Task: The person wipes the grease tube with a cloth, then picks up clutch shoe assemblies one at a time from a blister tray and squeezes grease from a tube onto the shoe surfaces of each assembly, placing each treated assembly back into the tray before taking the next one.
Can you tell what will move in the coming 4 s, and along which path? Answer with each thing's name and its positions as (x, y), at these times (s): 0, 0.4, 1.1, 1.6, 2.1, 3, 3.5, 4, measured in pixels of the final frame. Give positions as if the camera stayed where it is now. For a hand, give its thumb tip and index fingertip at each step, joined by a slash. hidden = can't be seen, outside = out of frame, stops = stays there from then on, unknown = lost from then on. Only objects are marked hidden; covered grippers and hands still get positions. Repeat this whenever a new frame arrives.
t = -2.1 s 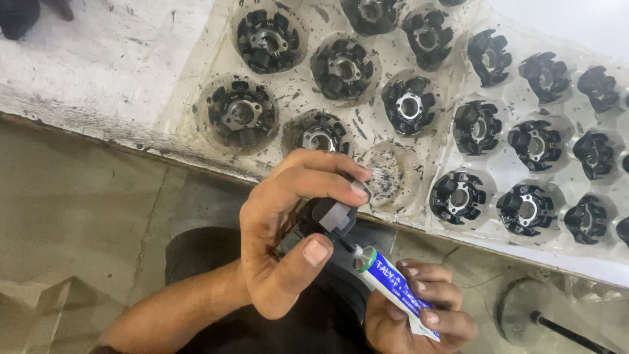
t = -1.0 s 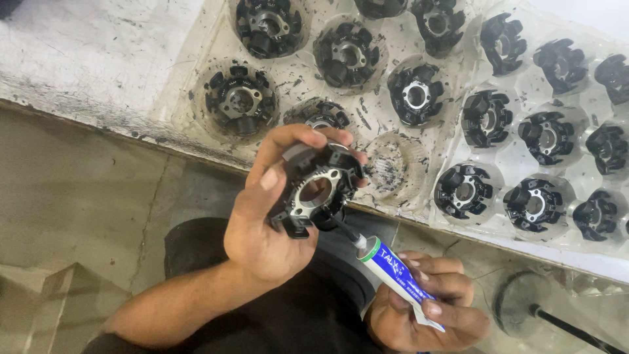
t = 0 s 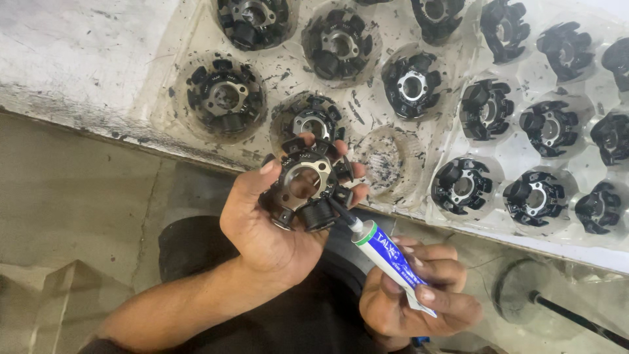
blue and white grease tube: (387, 258) (440, 287) (482, 292) (499, 269) (410, 266) (401, 282) (403, 281) (411, 272)
black round clutch shoe assembly: (306, 184) (327, 148) (391, 167) stops
black round clutch shoe assembly: (412, 87) (412, 87) (427, 65) (444, 126) (381, 191) (358, 221) (352, 210) (342, 197)
left hand: (265, 163)/(311, 138) (300, 105)/(342, 108) (415, 116)/(409, 101) (417, 159)/(398, 139) (315, 191)/(348, 125) (349, 231)/(379, 177) (322, 202)/(354, 160) (287, 166)/(336, 142)
right hand: (394, 272)/(433, 288) (449, 306)/(491, 320) (494, 314)/(530, 314) (505, 299)/(524, 297) (422, 290)/(460, 288) (400, 286)/(443, 315) (410, 292)/(452, 314) (417, 295)/(456, 311)

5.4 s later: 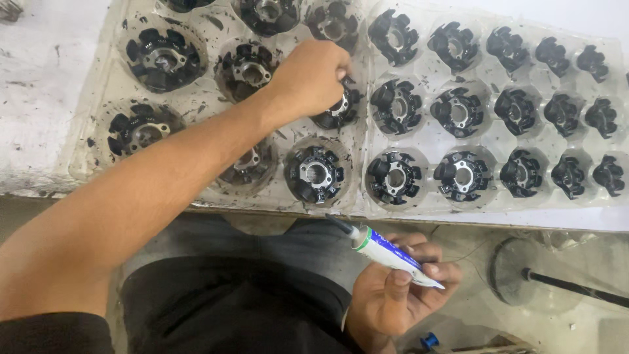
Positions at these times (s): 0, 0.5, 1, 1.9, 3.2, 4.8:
blue and white grease tube: (389, 254) (371, 238) (374, 230) (338, 264) (338, 268) (350, 259)
black round clutch shoe assembly: (185, 3) outside (208, 1) (184, 211) (185, 212) hidden
left hand: (339, 75)/(345, 74) outside (215, 16)/(197, 16) (196, 211)/(235, 166) (179, 202)/(221, 171) unknown
right hand: (400, 271)/(428, 267) (382, 252)/(405, 252) (384, 246)/(407, 236) (342, 276)/(375, 279) (343, 285)/(384, 287) (358, 276)/(395, 280)

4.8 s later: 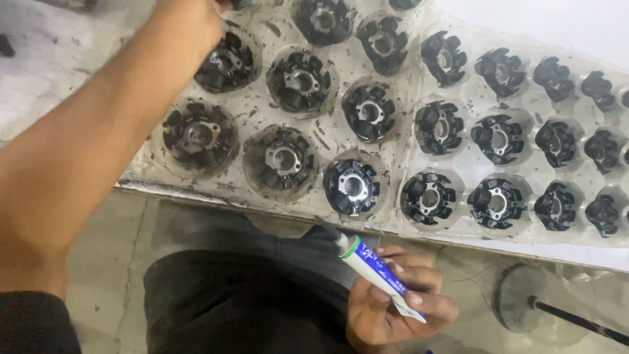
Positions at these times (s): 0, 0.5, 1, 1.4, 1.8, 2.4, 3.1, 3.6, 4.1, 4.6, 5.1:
blue and white grease tube: (374, 269) (375, 262) (398, 243) (378, 233) (366, 263) (364, 277) (362, 277) (384, 275) (373, 271) (385, 265) (364, 262)
black round clutch shoe assembly: hidden hidden outside (211, 110) (272, 190) (286, 218) (286, 210) (287, 207) (291, 205) (290, 180) hidden
right hand: (382, 288)/(419, 296) (383, 274)/(413, 282) (407, 255)/(430, 248) (385, 251)/(413, 240) (370, 278)/(404, 277) (366, 282)/(405, 298) (365, 284)/(404, 299) (382, 286)/(425, 298) (377, 279)/(415, 294) (387, 275)/(426, 286) (367, 273)/(401, 280)

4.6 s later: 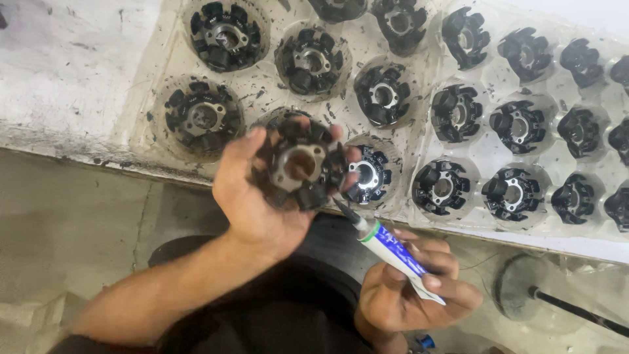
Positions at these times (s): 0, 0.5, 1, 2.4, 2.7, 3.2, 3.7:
blue and white grease tube: (395, 256) (373, 251) (367, 255) (382, 265) (381, 271) (380, 270) (385, 272)
black round clutch shoe assembly: (338, 5) (338, 5) (338, 5) (323, 198) (315, 197) (312, 199) (309, 192)
right hand: (397, 265)/(437, 277) (376, 262)/(410, 270) (368, 269)/(401, 272) (384, 269)/(417, 284) (383, 268)/(420, 292) (383, 270)/(418, 292) (387, 269)/(426, 294)

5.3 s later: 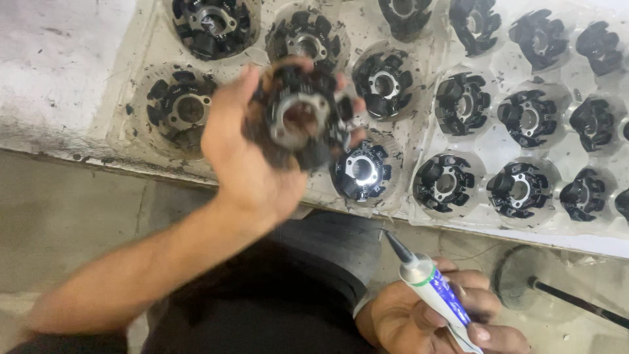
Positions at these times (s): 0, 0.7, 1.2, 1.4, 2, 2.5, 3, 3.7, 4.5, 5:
blue and white grease tube: (438, 297) (407, 264) (421, 252) (422, 245) (387, 270) (383, 269) (384, 271) (392, 264) (407, 267) (387, 257)
black round clutch shoe assembly: (300, 116) (323, 27) outside stops
black round clutch shoe assembly: hidden hidden hidden (350, 102) (303, 198) (312, 197) (310, 188) (309, 192) (289, 140) hidden
right hand: (436, 292)/(467, 318) (408, 272)/(443, 285) (424, 264)/(449, 271) (419, 255)/(448, 259) (389, 262)/(426, 287) (378, 263)/(421, 291) (382, 271)/(424, 294) (393, 266)/(435, 291) (408, 275)/(446, 291) (387, 268)/(419, 281)

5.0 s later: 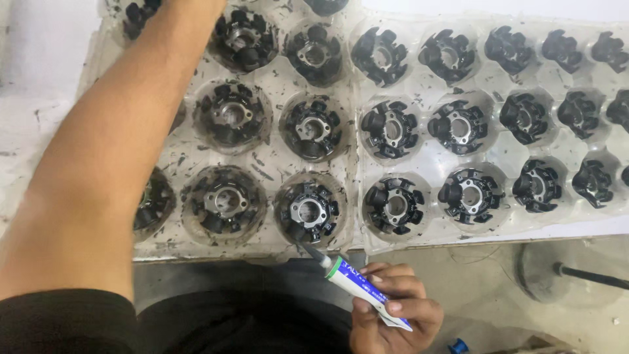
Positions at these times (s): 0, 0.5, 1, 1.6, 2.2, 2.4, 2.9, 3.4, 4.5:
blue and white grease tube: (361, 286) (362, 288) (391, 288) (355, 275) (347, 296) (347, 297) (351, 298) (362, 289) (368, 295)
black round clutch shoe assembly: (314, 55) (323, 61) (309, 73) (203, 213) (188, 270) (198, 268) (205, 264) (208, 256) (226, 237)
right hand: (362, 297)/(396, 305) (365, 298)/(399, 303) (395, 299)/(423, 298) (348, 287)/(385, 287) (344, 304)/(386, 312) (347, 295)/(387, 313) (350, 294)/(390, 312) (359, 296)/(407, 307) (365, 298)/(410, 310)

